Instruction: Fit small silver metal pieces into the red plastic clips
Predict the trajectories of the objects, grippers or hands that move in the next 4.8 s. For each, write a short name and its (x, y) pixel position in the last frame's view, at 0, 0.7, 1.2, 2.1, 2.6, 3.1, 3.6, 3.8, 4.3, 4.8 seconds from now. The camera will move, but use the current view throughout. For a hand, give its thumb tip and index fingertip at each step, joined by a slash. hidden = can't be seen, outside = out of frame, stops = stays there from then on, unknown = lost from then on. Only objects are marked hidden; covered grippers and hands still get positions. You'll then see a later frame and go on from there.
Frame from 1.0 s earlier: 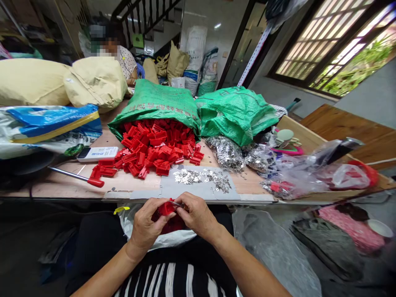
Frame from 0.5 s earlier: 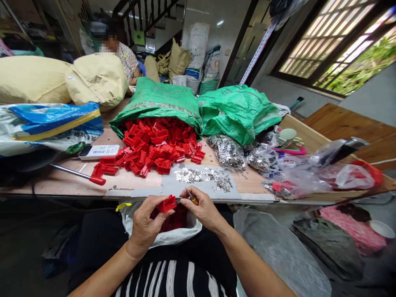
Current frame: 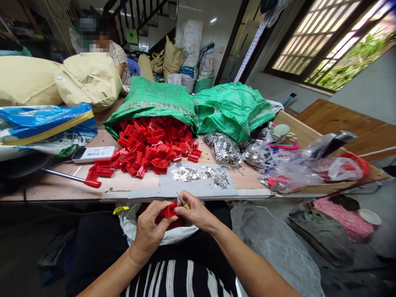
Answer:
red plastic clip: (169, 211) (171, 212) (164, 201) (163, 198) (166, 197) (168, 197) (165, 188) (165, 187) (165, 189) (163, 191)
small yellow-handled screwdriver: (184, 204) (187, 208) (195, 195) (206, 178) (185, 196) (186, 196) (179, 192) (177, 193) (175, 193) (181, 192)
left hand: (174, 215)/(173, 204) (172, 217)/(171, 205) (165, 204)/(162, 195) (162, 198)/(162, 188) (166, 196)/(166, 185) (168, 198)/(167, 186) (169, 193)/(169, 184) (169, 193)/(170, 184) (169, 194)/(170, 185) (169, 196)/(168, 187)
right hand: (173, 208)/(180, 205) (179, 215)/(180, 207) (196, 178)/(193, 177) (200, 178)/(199, 178) (174, 201)/(175, 201) (179, 201)/(175, 194) (179, 194)/(175, 191) (178, 194)/(173, 193) (176, 193)/(173, 194) (180, 194)/(175, 192)

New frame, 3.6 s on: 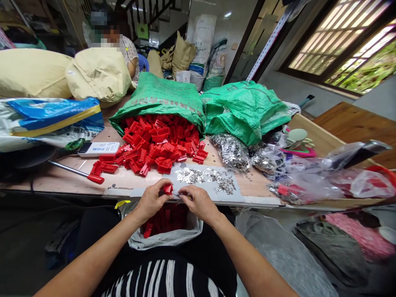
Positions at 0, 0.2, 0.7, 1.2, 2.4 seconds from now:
left hand: (172, 195)/(172, 185) (171, 195)/(173, 185) (171, 196)/(173, 186) (171, 199)/(170, 189) (166, 204)/(165, 202)

